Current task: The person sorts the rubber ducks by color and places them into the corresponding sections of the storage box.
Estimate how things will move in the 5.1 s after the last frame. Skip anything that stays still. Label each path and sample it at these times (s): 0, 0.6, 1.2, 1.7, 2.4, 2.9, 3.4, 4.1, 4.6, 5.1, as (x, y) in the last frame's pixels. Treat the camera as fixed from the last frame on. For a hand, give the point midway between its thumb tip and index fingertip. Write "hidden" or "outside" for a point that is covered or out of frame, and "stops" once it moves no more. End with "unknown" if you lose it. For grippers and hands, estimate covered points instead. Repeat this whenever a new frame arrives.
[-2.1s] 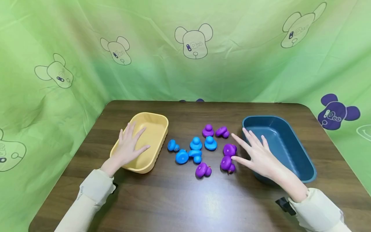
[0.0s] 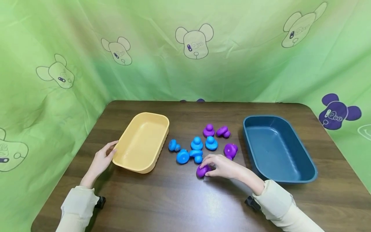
purple rubber duck: (202, 171) (202, 171) (196, 165) (186, 159) (160, 154) (148, 153) (143, 153) (148, 157) stops
right hand: (212, 171) (211, 171) (204, 167) (195, 160) (169, 155) (157, 154) (152, 154) (153, 154) (165, 152) (180, 153)

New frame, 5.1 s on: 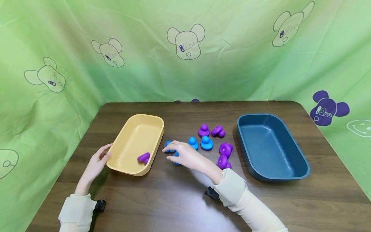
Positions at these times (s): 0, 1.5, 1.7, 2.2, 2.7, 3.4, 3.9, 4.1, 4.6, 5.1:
purple rubber duck: (223, 162) (223, 162) (223, 162) (223, 162) (223, 162) (222, 163) (222, 164) (220, 163) (214, 162) (202, 158)
right hand: (175, 154) (215, 155) (219, 156) (227, 159) (230, 161) (230, 163) (229, 164) (227, 163) (221, 162) (210, 160)

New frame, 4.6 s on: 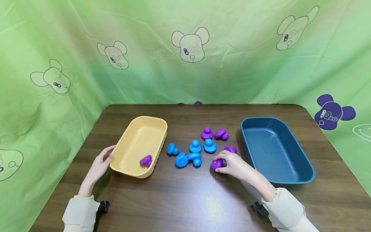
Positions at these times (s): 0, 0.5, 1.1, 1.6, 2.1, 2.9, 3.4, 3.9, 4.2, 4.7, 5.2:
purple rubber duck: (217, 164) (206, 161) (192, 158) (183, 155) (175, 154) (162, 150) (155, 148) (151, 146) (150, 146) (150, 147) (160, 131)
right hand: (225, 165) (213, 162) (199, 159) (191, 156) (183, 154) (170, 151) (162, 148) (159, 146) (157, 146) (157, 147) (162, 148)

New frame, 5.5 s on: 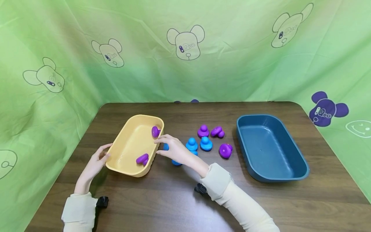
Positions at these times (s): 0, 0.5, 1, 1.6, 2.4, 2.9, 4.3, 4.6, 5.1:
right hand: (165, 147) (180, 146) (195, 144) (212, 143) (225, 147) (228, 146) (232, 150) stops

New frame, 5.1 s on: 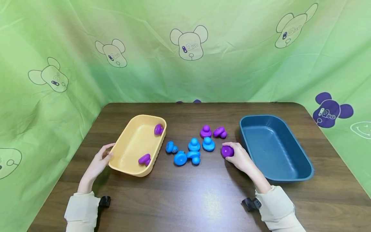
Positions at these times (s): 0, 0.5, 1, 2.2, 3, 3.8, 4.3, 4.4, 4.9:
purple rubber duck: (227, 151) (225, 150) (220, 148) (204, 144) (190, 144) (177, 144) (169, 144) (167, 144) (160, 144)
right hand: (235, 151) (232, 149) (227, 147) (210, 144) (196, 144) (184, 144) (176, 144) (175, 143) (168, 143)

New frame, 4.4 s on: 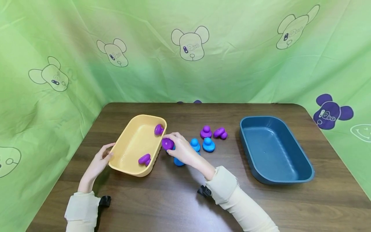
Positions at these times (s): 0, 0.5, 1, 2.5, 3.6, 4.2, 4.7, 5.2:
purple rubber duck: (168, 144) (161, 144) (157, 143) (152, 142) (141, 149) stops
right hand: (175, 144) (168, 143) (164, 142) (159, 142) (182, 138) (195, 135) (208, 133) (218, 132)

